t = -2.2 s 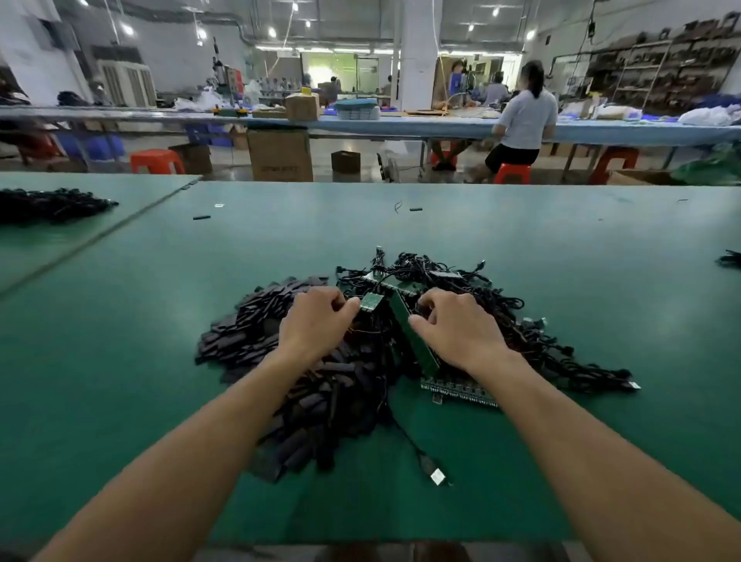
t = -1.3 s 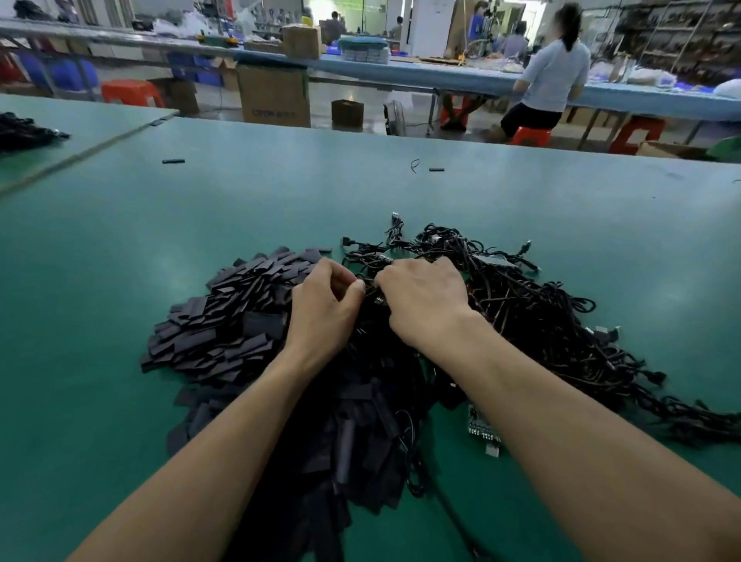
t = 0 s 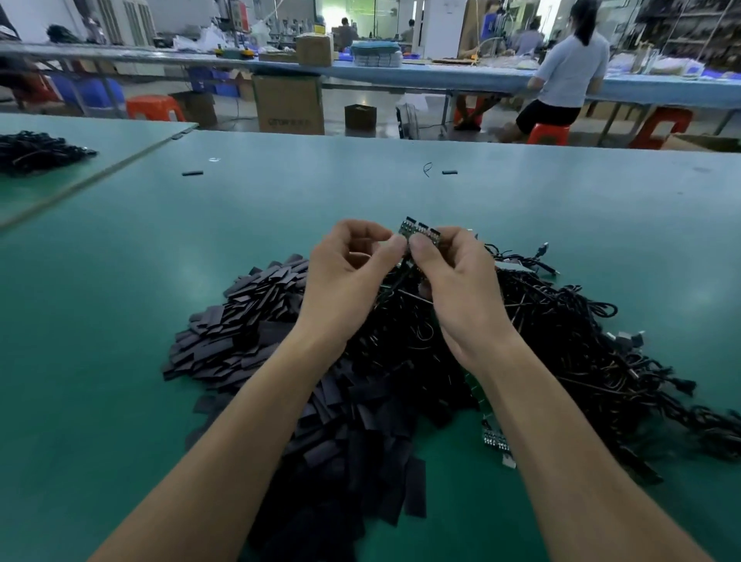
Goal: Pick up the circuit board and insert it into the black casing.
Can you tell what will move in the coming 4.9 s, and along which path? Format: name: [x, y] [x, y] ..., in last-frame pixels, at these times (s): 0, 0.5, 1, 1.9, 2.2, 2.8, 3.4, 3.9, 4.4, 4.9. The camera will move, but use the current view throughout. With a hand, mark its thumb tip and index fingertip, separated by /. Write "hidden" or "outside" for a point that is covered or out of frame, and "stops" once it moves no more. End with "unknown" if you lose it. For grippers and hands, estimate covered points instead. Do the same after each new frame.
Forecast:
small circuit board with black USB cable: [409, 228] [409, 247] [383, 224] [303, 173] [323, 176] [279, 156] [305, 184] [374, 214] [396, 230] [397, 229]
small circuit board with black USB cable: [420, 232] [420, 242] [454, 223] [450, 225] [450, 225] [450, 225] [450, 225] hidden hidden hidden
small circuit board with black USB cable: [432, 235] [426, 243] [460, 226] [458, 227] [458, 227] [458, 227] [458, 227] hidden hidden hidden
flat black casing sleeve: hidden hidden hidden hidden hidden hidden hidden [414, 238] [430, 239] [450, 228]
left hand: [398, 234]/[391, 235] [408, 240]/[410, 252] [387, 224]/[396, 238] [294, 187]/[296, 156] [314, 187]/[320, 177] [262, 167]/[271, 157] [283, 185]/[295, 177] [356, 224]/[364, 215] [378, 236]/[389, 221] [384, 239]/[394, 224]
right hand: [413, 233]/[412, 236] [418, 242]/[411, 246] [455, 220]/[450, 226] [339, 330]/[349, 336] [331, 329]/[333, 325] [306, 324]/[309, 295] [329, 320]/[328, 317] [420, 225]/[411, 206] [428, 236]/[430, 223] [429, 234]/[437, 206]

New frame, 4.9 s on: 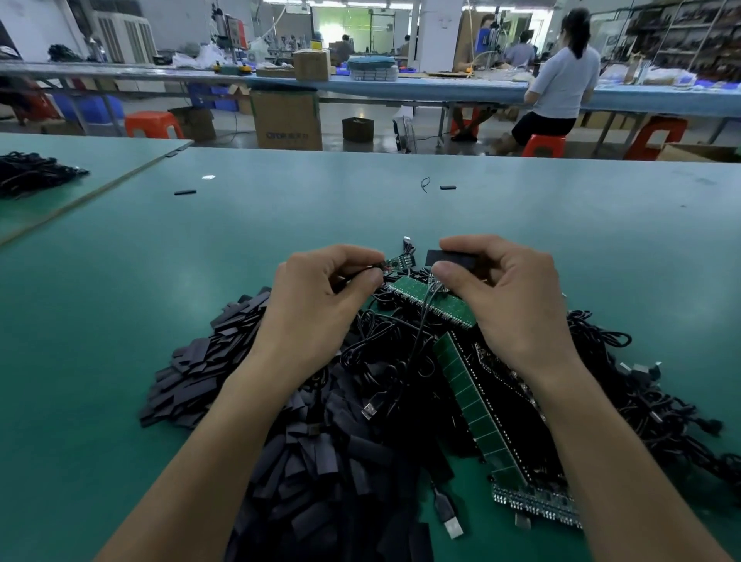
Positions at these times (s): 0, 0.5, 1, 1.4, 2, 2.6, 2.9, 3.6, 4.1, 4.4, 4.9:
small circuit board with black USB cable: [394, 265] [392, 256] [398, 262] [399, 278] [396, 291] [397, 281] stops
flat black casing sleeve: [452, 261] [444, 259] [444, 266] [435, 280] [427, 291] [425, 283] [429, 289] [427, 288] [428, 289] [422, 278] [413, 266]
left hand: [380, 272]/[391, 258] [378, 263]/[387, 247] [387, 271]/[396, 255] [385, 280]/[398, 268] [397, 289]/[386, 287] [390, 280]/[388, 296] [392, 286]/[393, 301] [389, 283]/[396, 301] [394, 287]/[398, 301] [391, 287]/[399, 300] [396, 287]/[407, 294]
right hand: [429, 266]/[436, 237] [423, 265]/[432, 235] [428, 267]/[431, 244] [417, 287]/[420, 257] [408, 295]/[407, 272] [411, 285]/[409, 268] [408, 289]/[406, 269] [409, 289]/[408, 273] [407, 291]/[407, 273] [407, 282]/[417, 252] [406, 273]/[426, 240]

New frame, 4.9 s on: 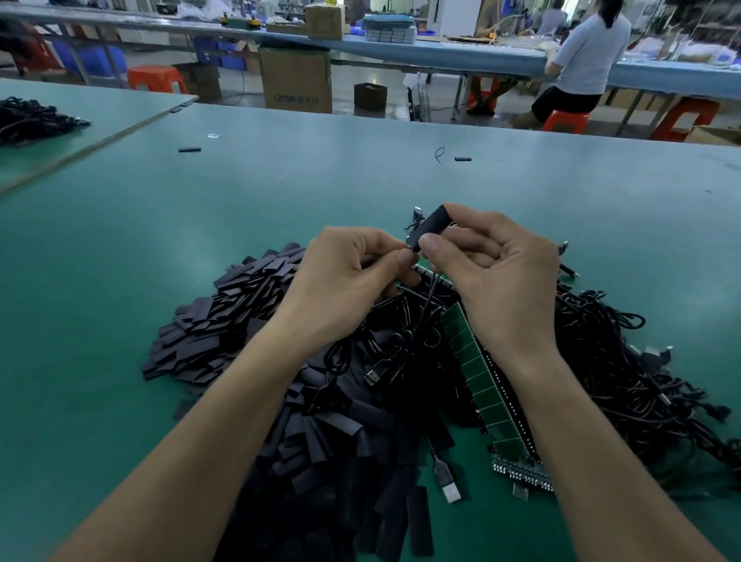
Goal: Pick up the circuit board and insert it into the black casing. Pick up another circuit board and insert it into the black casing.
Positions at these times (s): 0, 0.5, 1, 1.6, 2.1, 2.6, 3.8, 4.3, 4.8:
small circuit board with black USB cable: [415, 245] [421, 243] [468, 218] [279, 179] [277, 199] [273, 230] stops
small circuit board with black USB cable: hidden hidden [448, 250] [448, 250] [421, 237] [378, 208] [394, 178] [330, 135] [353, 172]
small circuit board with black USB cable: hidden hidden [457, 250] [457, 250] [430, 238] [389, 204] [466, 207] [464, 227] [462, 247]
flat black casing sleeve: [430, 227] [433, 221] [497, 203] [300, 173] [291, 187] [277, 209] stops
left hand: [408, 252]/[419, 260] [413, 255]/[425, 265] [430, 320]/[418, 290] [278, 198]/[277, 212] [294, 216]/[285, 211] [386, 218]/[391, 229] [396, 196]/[404, 205] [316, 142]/[324, 140] [342, 162]/[350, 170]
right hand: [419, 237]/[445, 202] [422, 229]/[437, 188] [487, 204]/[513, 188] [409, 284]/[407, 261] [426, 271]/[409, 259] [384, 298]/[387, 295] [458, 214]/[464, 219] [392, 278]/[378, 251] [313, 350]/[329, 330]

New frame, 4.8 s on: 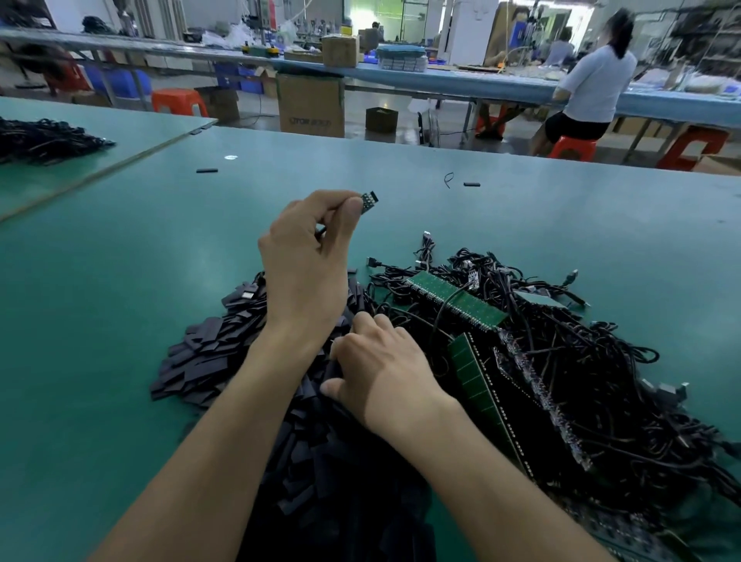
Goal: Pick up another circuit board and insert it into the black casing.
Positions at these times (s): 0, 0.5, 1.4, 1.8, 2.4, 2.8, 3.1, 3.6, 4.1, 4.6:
small circuit board with black USB cable: [366, 203] [392, 225] [430, 252] [435, 252] [444, 255] [442, 263] [444, 268] [439, 281] [431, 284] [438, 272]
flat black casing sleeve: hidden [435, 291] [487, 257] [486, 261] [490, 265] [483, 270] [483, 272] [471, 284] [461, 287] [456, 252]
left hand: [357, 194]/[363, 201] [382, 216]/[385, 232] [414, 267]/[414, 257] [417, 267]/[419, 256] [425, 261]/[431, 249] [424, 264]/[430, 254] [428, 271]/[438, 261] [437, 280]/[421, 283] [428, 283]/[424, 294] [428, 279]/[431, 285]
right hand: [321, 376]/[337, 355] [416, 285]/[433, 289] [452, 262]/[465, 224] [452, 267]/[468, 237] [462, 263]/[471, 239] [452, 278]/[464, 242] [452, 277]/[462, 245] [443, 288]/[446, 263] [436, 291]/[438, 263] [446, 264]/[471, 221]

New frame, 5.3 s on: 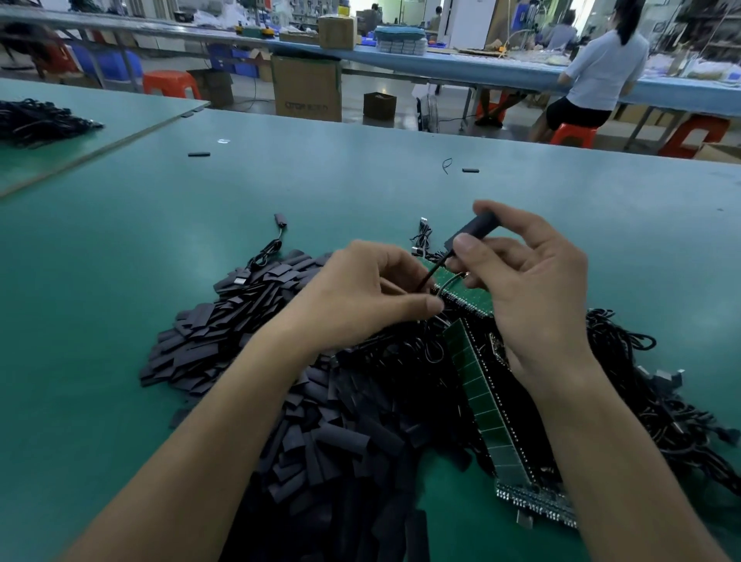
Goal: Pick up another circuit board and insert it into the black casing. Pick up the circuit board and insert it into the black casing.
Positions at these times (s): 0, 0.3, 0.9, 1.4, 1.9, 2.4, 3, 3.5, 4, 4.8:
small circuit board with black USB cable: [448, 253] [446, 228] [285, 221] [277, 262] stops
small circuit board with black USB cable: hidden hidden [474, 266] [453, 229] [367, 125] [367, 173] [364, 181] [382, 199] [393, 204] [434, 224]
flat black casing sleeve: [472, 232] [479, 211] [368, 217] [290, 222] stops
flat black casing sleeve: hidden hidden hidden hidden hidden hidden hidden hidden [369, 351] [494, 237]
left hand: [438, 303]/[429, 290] [416, 272]/[414, 285] [287, 223]/[288, 243] [432, 228]/[418, 266] [348, 159]/[379, 168] [337, 150]/[330, 165] [369, 184]/[349, 213] [383, 202]/[369, 201] [379, 207]/[377, 199] [422, 227]/[417, 217]
right hand: [454, 237]/[475, 198] [484, 223]/[511, 191] [418, 302]/[411, 293] [417, 294]/[413, 272] [405, 295]/[396, 280] [368, 362]/[343, 341] [313, 380]/[321, 368] [306, 376]/[310, 366] [349, 345]/[361, 338] [467, 236]/[478, 204]

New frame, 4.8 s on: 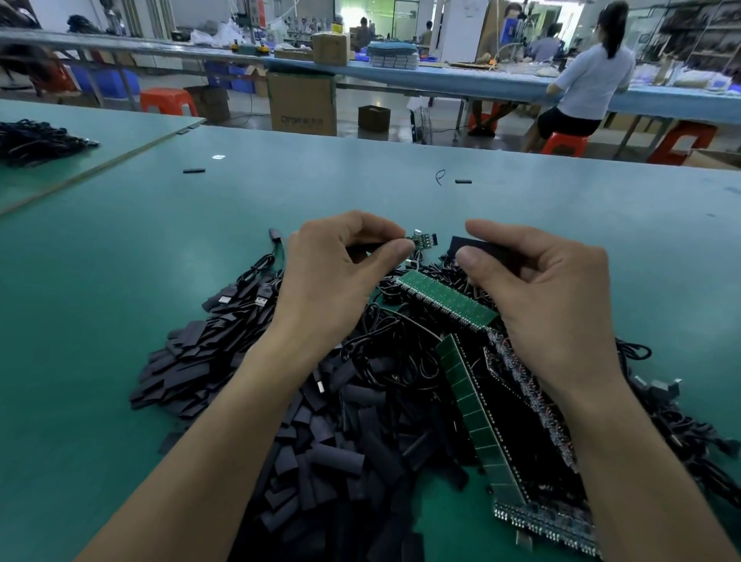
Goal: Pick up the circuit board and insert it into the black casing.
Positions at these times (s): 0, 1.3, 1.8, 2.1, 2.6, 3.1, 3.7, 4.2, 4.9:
small circuit board with black USB cable: [424, 241] [430, 223] [420, 221] [429, 227] [430, 231] [435, 243] [437, 246] [433, 281] [433, 270]
flat black casing sleeve: [484, 254] [463, 245] [467, 259] [476, 254] [485, 255] [482, 252] [480, 255] [464, 287] [467, 275]
left hand: [412, 244]/[407, 234] [420, 226]/[412, 217] [409, 228]/[400, 218] [418, 235]/[407, 224] [419, 240]/[408, 227] [424, 250]/[417, 238] [430, 251]/[423, 247] [435, 284]/[431, 275] [424, 257]/[421, 282]
right hand: [458, 252]/[467, 221] [469, 236]/[458, 230] [426, 270]/[445, 225] [439, 257]/[458, 220] [454, 250]/[463, 228] [448, 260]/[471, 218] [445, 266]/[468, 224] [428, 303]/[430, 264] [435, 287]/[446, 251]

